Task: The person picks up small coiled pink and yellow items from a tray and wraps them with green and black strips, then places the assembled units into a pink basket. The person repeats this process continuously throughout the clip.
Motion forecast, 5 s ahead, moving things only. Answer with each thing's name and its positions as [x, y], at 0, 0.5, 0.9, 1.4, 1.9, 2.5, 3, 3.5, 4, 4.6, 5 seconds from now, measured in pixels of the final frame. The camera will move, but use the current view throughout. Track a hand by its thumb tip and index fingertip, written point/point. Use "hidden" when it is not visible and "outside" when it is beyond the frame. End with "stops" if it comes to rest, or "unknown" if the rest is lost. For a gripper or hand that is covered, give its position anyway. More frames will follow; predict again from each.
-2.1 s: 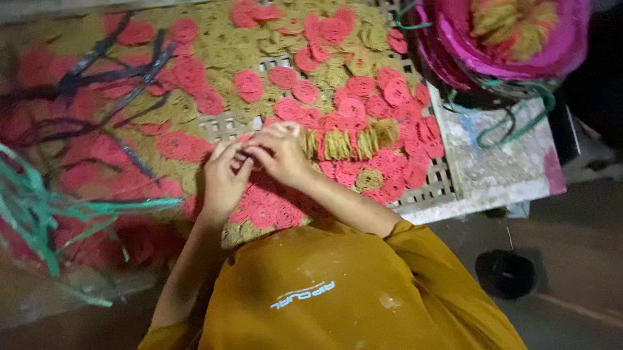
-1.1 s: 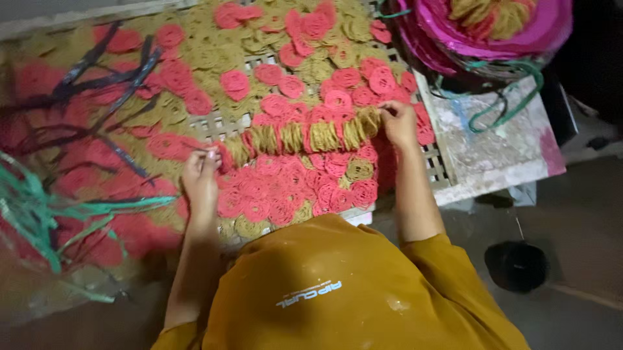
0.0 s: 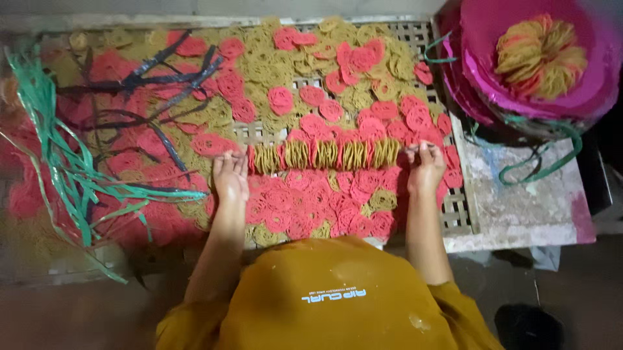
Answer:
strung ring of yellow and pink coils: [324, 155] [330, 150] [337, 159] [336, 154] [329, 161] [313, 158] [318, 149] [322, 164] [327, 173] [335, 171] [328, 173]
left hand: [224, 142]/[227, 143] [290, 125]/[300, 131] [329, 141]/[333, 146] [337, 137]/[341, 136] [331, 145]/[339, 141] [334, 136]/[341, 133] [298, 123]/[300, 117] [293, 135]/[298, 136] [332, 157]/[338, 154] [334, 141]/[339, 136] [328, 143]/[333, 139]
right hand: [426, 133]/[424, 132] [383, 119]/[382, 117] [338, 125]/[342, 123] [349, 131]/[347, 126] [345, 127]/[344, 123] [332, 148]/[335, 144] [333, 159]/[331, 160] [359, 153]/[355, 154] [352, 146]/[348, 148] [347, 136]/[346, 126] [338, 146]/[338, 140]

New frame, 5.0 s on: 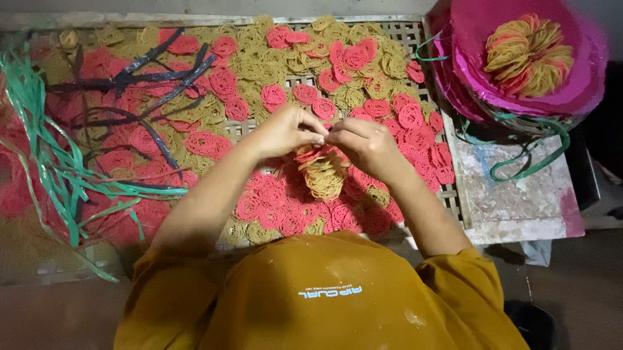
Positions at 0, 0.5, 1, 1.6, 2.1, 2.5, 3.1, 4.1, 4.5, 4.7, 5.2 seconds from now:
strung ring of yellow and pink coils: [322, 171] [323, 160] [318, 169] [311, 158] [312, 155] [312, 155] [403, 128] [544, 45] stops
bunch of green and black plastic strips: [56, 160] [56, 160] [56, 160] [56, 160] [56, 160] [56, 160] [56, 160] [56, 160] [56, 160] [31, 144] [91, 121]
left hand: [321, 142]/[327, 137] [325, 128]/[330, 125] [315, 139]/[319, 136] [306, 124]/[301, 116] [297, 118]/[325, 136] [273, 114]/[309, 126] [429, 146]/[415, 98] [127, 209]/[119, 200] [39, 99]/outside [79, 109]/[16, 118] [154, 130]/[91, 96]
right hand: [332, 144]/[332, 138] [339, 125]/[341, 126] [324, 141]/[329, 133] [330, 140]/[334, 142] [329, 148]/[329, 148] [343, 170]/[366, 140] [439, 144]/[399, 118] [393, 49]/[423, 13] [177, 132]/[146, 58] [165, 98]/[117, 36] [180, 109]/[167, 92]

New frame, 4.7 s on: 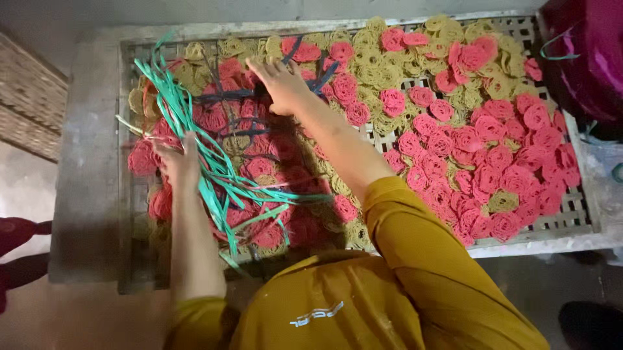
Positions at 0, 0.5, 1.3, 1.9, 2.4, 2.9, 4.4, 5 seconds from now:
bunch of green and black plastic strips: [209, 156] [243, 131] [315, 108] outside outside [608, 179] outside outside
left hand: [197, 117]/[140, 127] [256, 134]/[207, 104] [316, 84]/[298, 64] [402, 131]/[414, 104] [381, 193]/[377, 174] [435, 199]/[436, 179] [531, 142]/[543, 113] outside
right hand: [269, 103]/[233, 46] [280, 113]/[267, 97] [301, 149]/[311, 94] outside outside [560, 186]/[597, 158] [587, 223]/[600, 206] [597, 204]/[590, 190]

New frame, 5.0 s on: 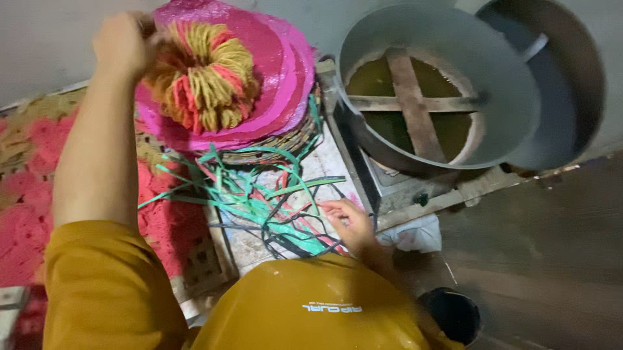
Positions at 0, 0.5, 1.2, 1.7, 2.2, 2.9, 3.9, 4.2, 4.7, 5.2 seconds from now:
strung ring of yellow and pink coils: [200, 70] [205, 72] [261, 102] [319, 166] [324, 211] [327, 212] [317, 218] [316, 215] [314, 204] [299, 202]
left hand: [184, 28]/[170, 24] [189, 41]/[185, 32] [291, 2]/outside [329, 124]/[312, 123] [321, 170]/[318, 183] [328, 193]/[328, 203] [300, 197]/[308, 207] [299, 194]/[310, 201] [287, 184]/[296, 190] [281, 177]/[306, 187]
right hand: [329, 218]/[324, 206] [311, 213]/[305, 200] [259, 186]/[302, 152] [343, 210]/[369, 197] [348, 199]/[345, 185] [354, 211]/[354, 207] [340, 228]/[340, 215] [343, 215]/[336, 214] [347, 206]/[340, 201] [325, 205]/[331, 193]

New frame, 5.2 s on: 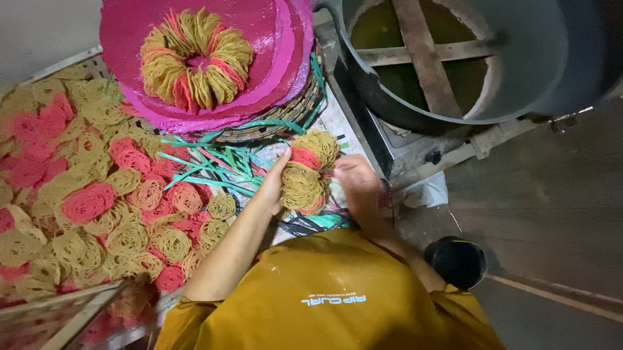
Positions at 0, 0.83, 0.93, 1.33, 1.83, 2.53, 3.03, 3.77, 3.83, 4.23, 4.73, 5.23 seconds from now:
strung ring of yellow and pink coils: [308, 172] [217, 71] [198, 50] [192, 62] stops
bunch of green and black plastic strips: [243, 177] [243, 177] [243, 177] [243, 177] [243, 177] [270, 180] [277, 187] [258, 168] [251, 168] [247, 164] [256, 164] [85, 140]
yellow coiled cracker: [276, 208] [276, 208] [276, 208] [276, 208] [276, 208] hidden hidden [137, 193] [113, 196] [75, 233] outside hidden
right hand: [334, 173]/[339, 159] [363, 187]/[362, 172] [353, 185]/[352, 170] [307, 133]/[325, 101] [298, 190]/[309, 140] [274, 184]/[266, 144] [262, 165]/[255, 159] [258, 161]/[274, 132] [256, 158]/[270, 128] [255, 155]/[268, 138] [280, 152]/[286, 142] [154, 95]/[140, 74]

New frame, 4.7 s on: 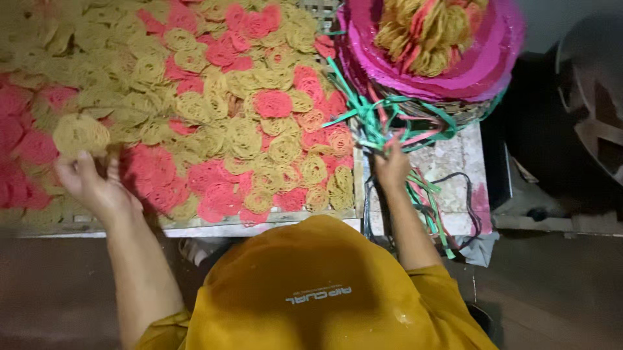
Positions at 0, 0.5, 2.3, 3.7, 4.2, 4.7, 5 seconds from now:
bunch of green and black plastic strips: [387, 144] [323, 52] hidden [12, 99] stops
yellow coiled cracker: [329, 223] [329, 223] [329, 223] [329, 223] [325, 202] hidden hidden
single black plastic strip: [467, 190] [467, 190] [467, 190] [409, 203] [355, 204] [260, 144] [273, 163]
left hand: [77, 148]/[74, 149] [104, 69]/[99, 53] unknown
right hand: [377, 148]/[388, 141] [340, 46]/[347, 23] [388, 180]/[404, 181] [393, 202]/[402, 192] [341, 215]/[350, 206] [261, 148]/[249, 151] [277, 168]/[265, 165]

